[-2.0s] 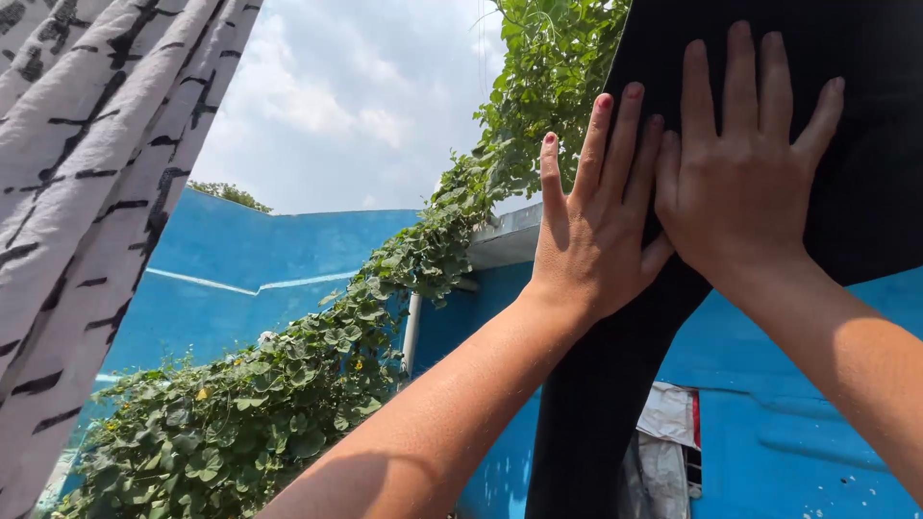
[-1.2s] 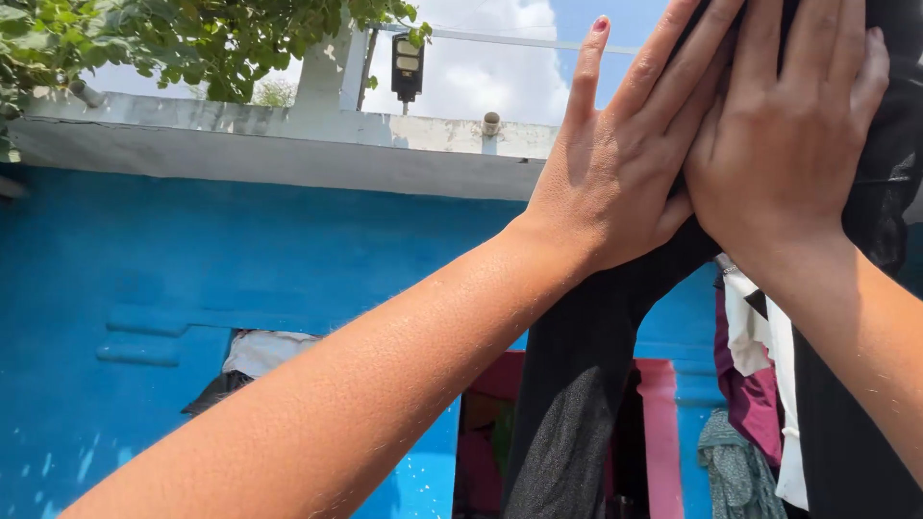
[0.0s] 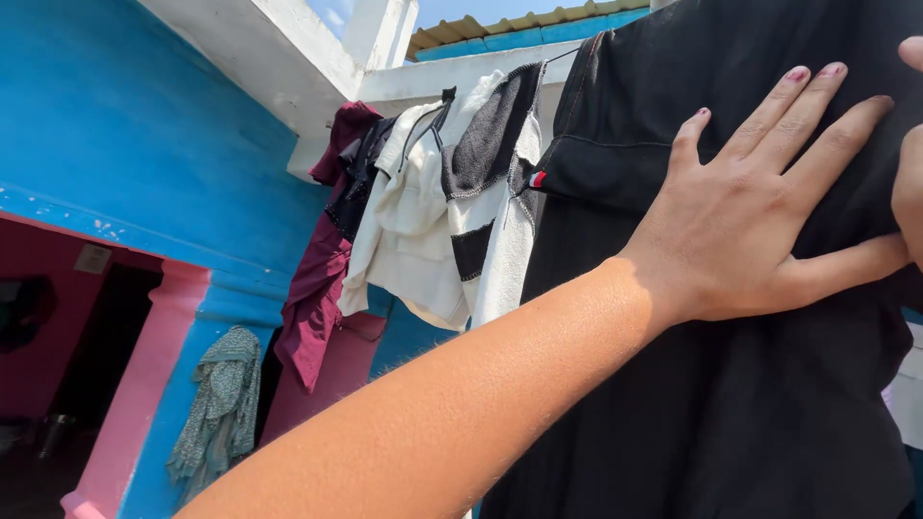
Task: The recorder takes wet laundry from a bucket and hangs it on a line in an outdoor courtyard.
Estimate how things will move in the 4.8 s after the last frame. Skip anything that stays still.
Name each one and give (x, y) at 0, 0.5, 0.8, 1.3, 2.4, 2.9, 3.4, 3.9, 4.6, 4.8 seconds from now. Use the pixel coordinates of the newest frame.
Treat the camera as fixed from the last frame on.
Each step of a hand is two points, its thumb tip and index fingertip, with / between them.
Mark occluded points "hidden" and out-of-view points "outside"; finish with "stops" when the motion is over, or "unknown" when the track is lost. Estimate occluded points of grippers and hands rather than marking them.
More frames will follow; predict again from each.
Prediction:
black trousers: (736, 288) (880, 216) (884, 182) outside outside outside outside outside (905, 359) (849, 350)
left hand: (883, 259)/(873, 93) (858, 263)/(801, 125) (789, 229)/(767, 137) (675, 186)/(693, 166) (849, 491)/(755, 411) outside outside outside (824, 76)/(798, 43) (889, 55)/(834, 30)
right hand: (854, 135)/(867, 90) outside outside outside outside outside unknown

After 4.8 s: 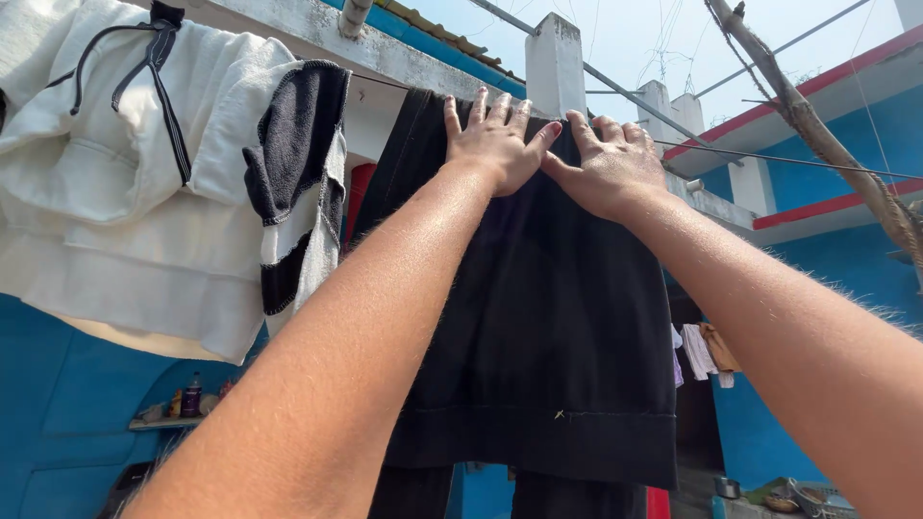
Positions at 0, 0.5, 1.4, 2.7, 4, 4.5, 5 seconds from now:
black trousers: (519, 310) (530, 293) (576, 292) stops
left hand: (553, 130)/(522, 97) (653, 187)/(660, 123) outside (834, 101)/(827, 103) (768, 152)/(738, 165) (865, 276)/(826, 303) outside/(917, 160)
right hand: (538, 159)/(577, 107) (657, 188)/(675, 128) outside outside outside outside outside

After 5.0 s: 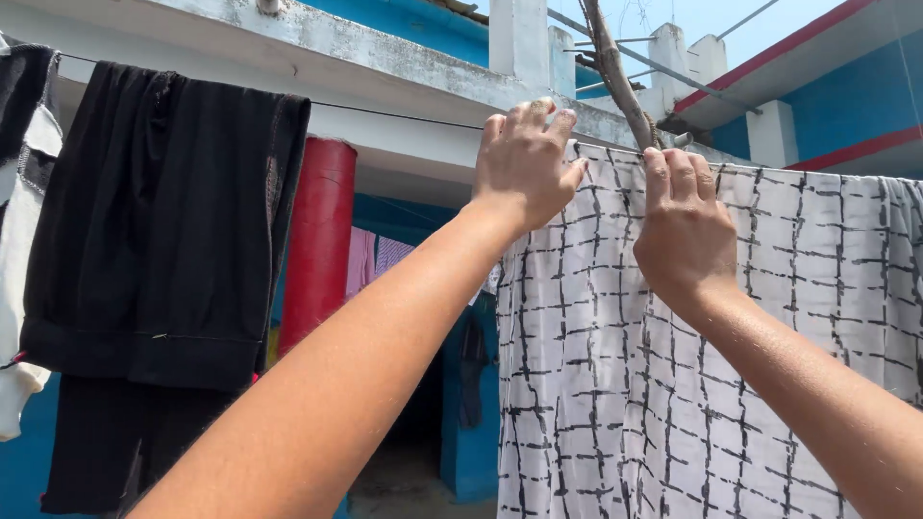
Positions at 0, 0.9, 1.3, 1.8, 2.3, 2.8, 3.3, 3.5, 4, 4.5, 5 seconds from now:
white cloth with black grid pattern: (699, 346) (757, 364) (773, 358) (714, 352) (777, 344) (729, 336) (641, 332) (611, 327) (607, 318) (612, 323) (619, 324)
left hand: (574, 166)/(562, 120) (655, 177)/(658, 158) (692, 293)/(671, 288) (869, 189)/(841, 187) (600, 109)/(568, 136) (645, 153)/(609, 162) (462, 138)/(447, 128) (397, 126)/(376, 132) (589, 161)/(571, 111) (505, 134)/(475, 123) (501, 152)/(483, 131)
right hand: (654, 212)/(652, 158) (872, 263)/(903, 273) (834, 397)/(864, 397) (902, 217)/outside outside outside (609, 177)/(632, 139) (653, 193)/(685, 153) (615, 174)/(664, 125) (667, 205)/(712, 154) (665, 166)/(709, 113)

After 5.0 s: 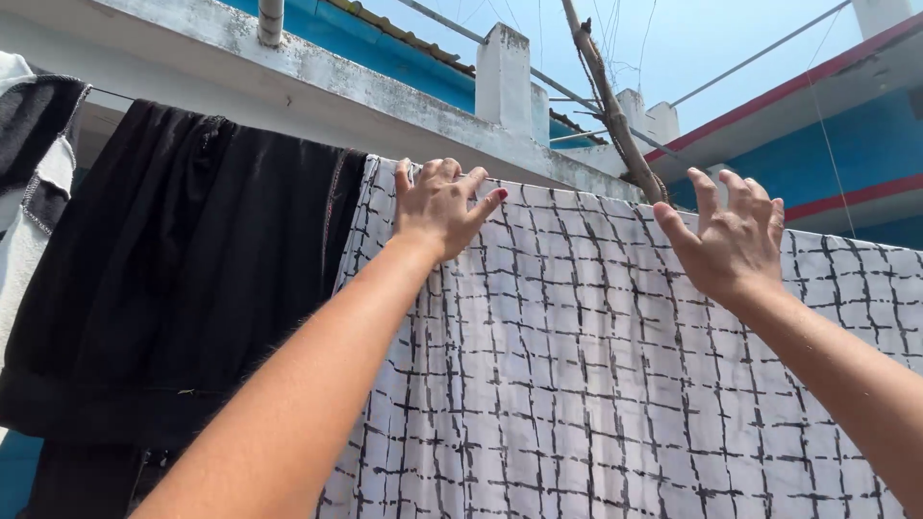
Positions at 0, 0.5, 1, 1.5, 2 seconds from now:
white cloth with black grid pattern: (613, 360) (593, 348) (525, 343) (496, 349) (457, 340)
left hand: (510, 195)/(489, 174) (583, 190)/(548, 165) (593, 192)/(560, 163) (463, 204)/(450, 159) (573, 209)/(548, 147)
right hand: (654, 217)/(689, 174) (573, 212)/(602, 152) (570, 206)/(603, 174) (572, 247)/(608, 186) (573, 232)/(607, 171)

